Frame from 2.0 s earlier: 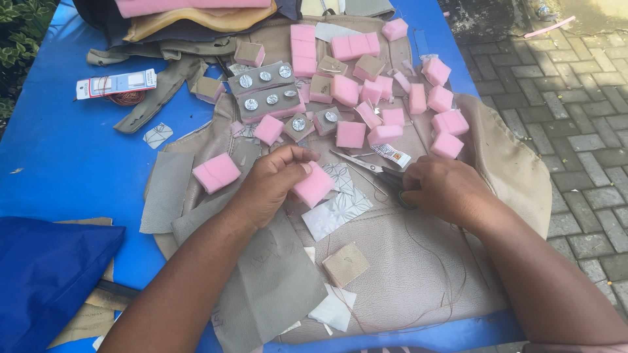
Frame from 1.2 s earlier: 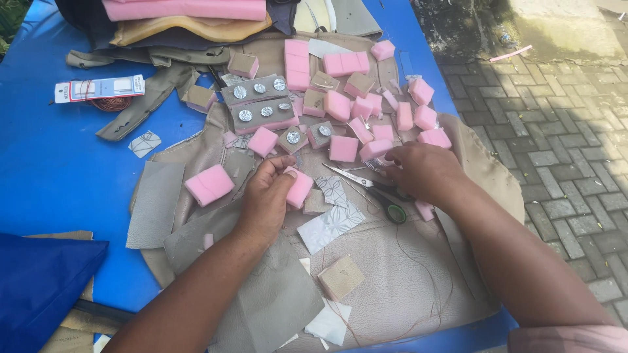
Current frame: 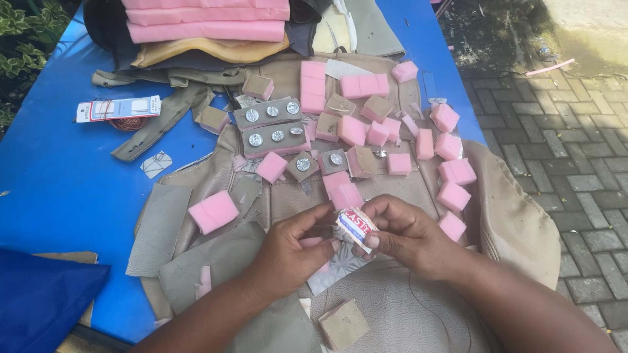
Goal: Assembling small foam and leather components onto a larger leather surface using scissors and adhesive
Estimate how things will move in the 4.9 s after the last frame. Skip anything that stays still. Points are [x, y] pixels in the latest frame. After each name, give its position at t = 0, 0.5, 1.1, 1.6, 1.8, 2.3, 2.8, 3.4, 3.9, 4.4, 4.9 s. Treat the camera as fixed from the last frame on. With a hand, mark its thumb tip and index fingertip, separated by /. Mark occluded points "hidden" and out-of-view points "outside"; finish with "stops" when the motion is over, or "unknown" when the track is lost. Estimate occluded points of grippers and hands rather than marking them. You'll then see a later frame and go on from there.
small Castol glue tube: [355, 228] [343, 231] [349, 248] [354, 258] [360, 253] [352, 255] [356, 256] [358, 247] [350, 245] [358, 262] [354, 266]
pink foam block: [313, 243] [310, 261] [304, 251] [313, 251] [316, 255] [321, 262] [320, 263] [318, 264] hidden hidden hidden
left hand: [338, 245]/[337, 205] [325, 234]/[327, 207] [327, 241]/[312, 199] [341, 250]/[330, 222] [350, 255]/[343, 232] [335, 252]/[333, 246] [348, 261]/[341, 258] [347, 258]/[331, 252] [335, 255]/[316, 271] [347, 265]/[325, 278] [337, 270]/[335, 279]
right hand: [368, 240]/[358, 229] [355, 235]/[350, 227] [351, 260]/[354, 256] [353, 249]/[359, 240] [360, 240]/[364, 232] [356, 250]/[355, 240] [364, 249]/[364, 249] [360, 249]/[362, 250] [353, 247]/[350, 248] [361, 246]/[361, 250] [366, 276]/[372, 272]

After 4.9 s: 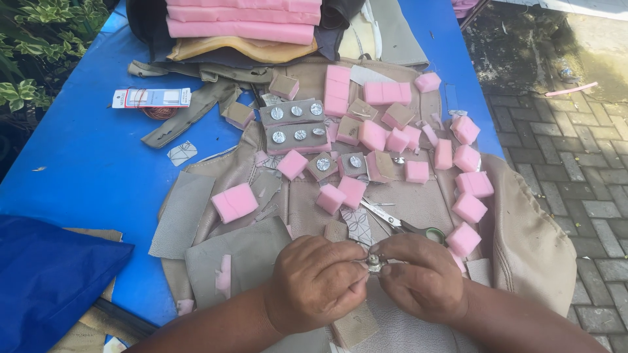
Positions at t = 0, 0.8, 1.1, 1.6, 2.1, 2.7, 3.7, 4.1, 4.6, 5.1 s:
small Castol glue tube: [374, 263] [388, 255] [385, 260] [377, 266] [379, 268] [373, 259] [370, 270] [384, 280] [416, 313] [416, 313]
pink foam block: hidden [348, 287] [338, 247] [347, 241] [344, 236] [349, 225] [346, 225] [339, 218] [322, 208] [329, 207]
small grey leather piece with patterned back: [357, 225] [357, 225] [357, 225] [357, 225] [357, 225] [357, 225] [357, 225] [357, 225] [357, 225] [375, 223]
left hand: [358, 265]/[356, 273] [383, 286]/[370, 266] [333, 245]/[349, 215] [347, 249]/[358, 216] [342, 240]/[336, 200] [353, 238]/[348, 211] [344, 232]/[346, 198] [337, 227]/[337, 192] [309, 207]/[315, 180] [324, 217]/[313, 179]
right hand: [383, 275]/[390, 270] [392, 262]/[391, 261] [384, 239]/[391, 233] [376, 245]/[382, 245] [375, 248]/[380, 242] [378, 241]/[380, 236] [370, 249]/[380, 245] [371, 257]/[368, 262] [365, 242]/[359, 240] [394, 207]/[387, 201]

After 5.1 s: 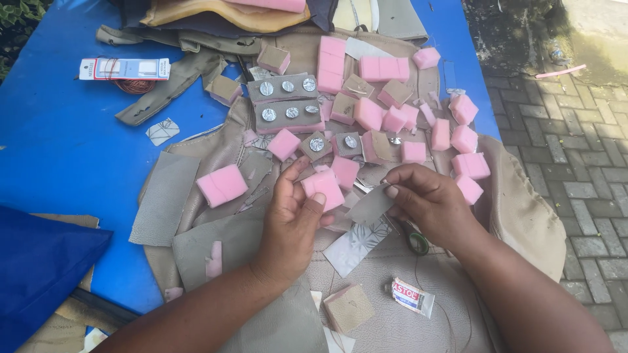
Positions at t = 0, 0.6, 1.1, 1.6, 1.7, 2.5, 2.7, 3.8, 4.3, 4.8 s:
pink foam block: [323, 190] [354, 208] [356, 210] [361, 214] [361, 215] [363, 220] [368, 227] [349, 223] [340, 222] [333, 220]
small grey leather piece with patterned back: [370, 206] [366, 229] [367, 223] [365, 225] [366, 227] [371, 227] [375, 227] [354, 227] [344, 225] [336, 223]
left hand: [319, 201]/[306, 161] [339, 217]/[349, 187] [364, 238]/[355, 193] [360, 232]/[360, 203] [364, 237]/[361, 203] [364, 245]/[360, 196] [348, 253]/[353, 180] [354, 233]/[359, 215] [348, 227]/[351, 215] [346, 218]/[346, 202]
right hand: [390, 190]/[384, 184] [379, 213]/[375, 205] [374, 211]/[375, 205] [373, 230]/[375, 192] [374, 228]/[374, 196] [371, 218]/[368, 196] [373, 211]/[368, 190] [391, 203]/[387, 183] [422, 194]/[417, 193] [426, 232]/[439, 226]

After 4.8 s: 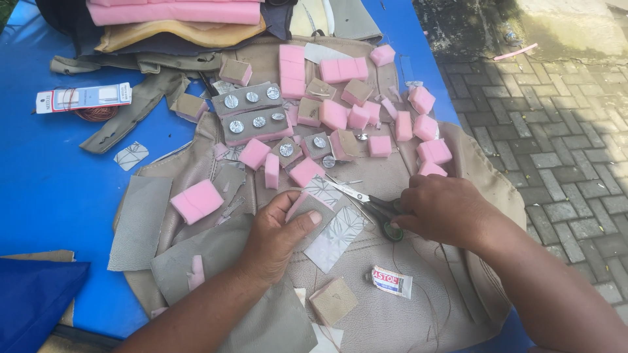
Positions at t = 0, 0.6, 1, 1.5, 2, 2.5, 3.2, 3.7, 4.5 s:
scissors with black and green handles: [373, 205] [386, 202] [383, 210] [350, 220] [348, 225] [344, 226] stops
pink foam block: [308, 218] [307, 212] [292, 199] [299, 203] [298, 208] [299, 208] [303, 214] [309, 223] [313, 221]
small grey leather piece with patterned back: [311, 220] [310, 215] [292, 204] [299, 208] [297, 213] [297, 213] [300, 219] [306, 228] [309, 226]
left hand: [319, 214]/[320, 199] [318, 215]/[316, 197] [299, 203]/[297, 186] [309, 212]/[310, 187] [307, 211]/[311, 201] [307, 213]/[312, 203] [311, 221]/[314, 214] [318, 231]/[310, 231] [314, 218]/[312, 218]
right hand: [398, 219]/[410, 212] [418, 223]/[422, 212] [385, 246]/[392, 229] [361, 262]/[372, 237] [359, 269]/[376, 246] [355, 272]/[374, 248] [353, 270]/[372, 248] [354, 275]/[370, 247] [354, 272]/[367, 249]

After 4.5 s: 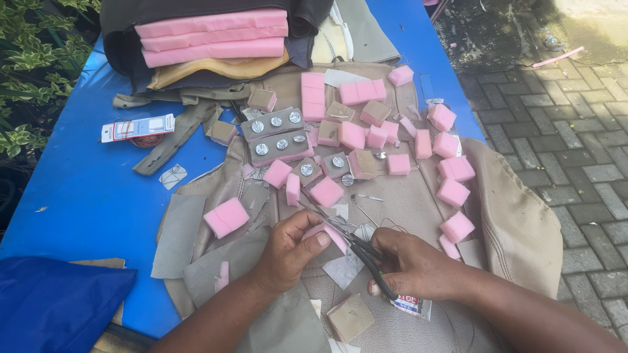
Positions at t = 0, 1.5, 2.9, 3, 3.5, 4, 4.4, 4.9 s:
scissors with black and green handles: [357, 245] [368, 225] [358, 233] [358, 232] [357, 235] [354, 235] [354, 234] [366, 221]
pink foam block: [327, 238] [321, 222] [313, 222] [312, 220] [317, 225] [324, 230] [327, 233] [318, 233]
small grey leather piece with patterned back: [323, 243] [321, 223] [311, 226] [309, 224] [314, 229] [320, 235] [323, 238] [313, 238]
left hand: [327, 236]/[327, 236] [322, 233]/[326, 205] [317, 229]/[314, 200] [315, 225]/[313, 196] [321, 230]/[315, 205] [330, 236]/[325, 210] [333, 239]/[330, 216] [309, 240]/[319, 214]
right hand: [368, 289]/[383, 266] [374, 262]/[365, 253] [370, 283]/[387, 255] [368, 277]/[394, 255] [366, 277]/[390, 258] [363, 283]/[381, 260] [365, 283]/[385, 259] [372, 267]/[382, 254]

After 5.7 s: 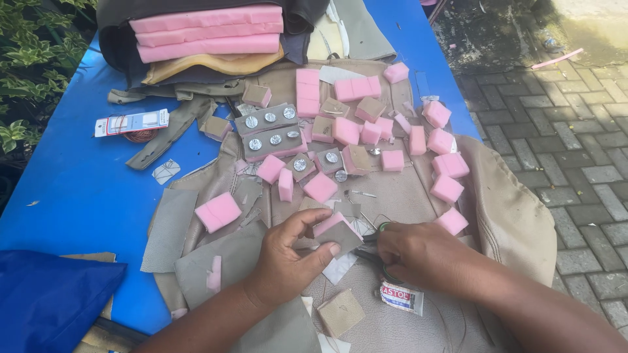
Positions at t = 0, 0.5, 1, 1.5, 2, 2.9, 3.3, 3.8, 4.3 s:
scissors with black and green handles: [369, 247] [360, 258] stops
pink foam block: [337, 233] [356, 245] [386, 184] [374, 183] stops
small grey leather piece with patterned back: [339, 238] [359, 250] [385, 182] [374, 180] stops
pink foam block with tan leather top: [357, 160] [357, 160] [357, 160] [357, 160] [357, 160] [357, 160] [357, 160] [358, 158] [340, 214]
left hand: [335, 247]/[328, 214] [351, 264]/[349, 224] [354, 279]/[359, 251] [353, 279]/[358, 253] [352, 279]/[356, 254] [350, 278]/[356, 250] [350, 278]/[356, 253] [336, 256]/[356, 250] [331, 226]/[324, 199]
right hand: [399, 266]/[396, 262] [365, 260]/[362, 234] [402, 186]/[407, 172] [404, 183]/[396, 179] [342, 217]/[331, 208] outside [312, 343]/[303, 320] [356, 169]/[357, 162] [345, 215]/[332, 193]

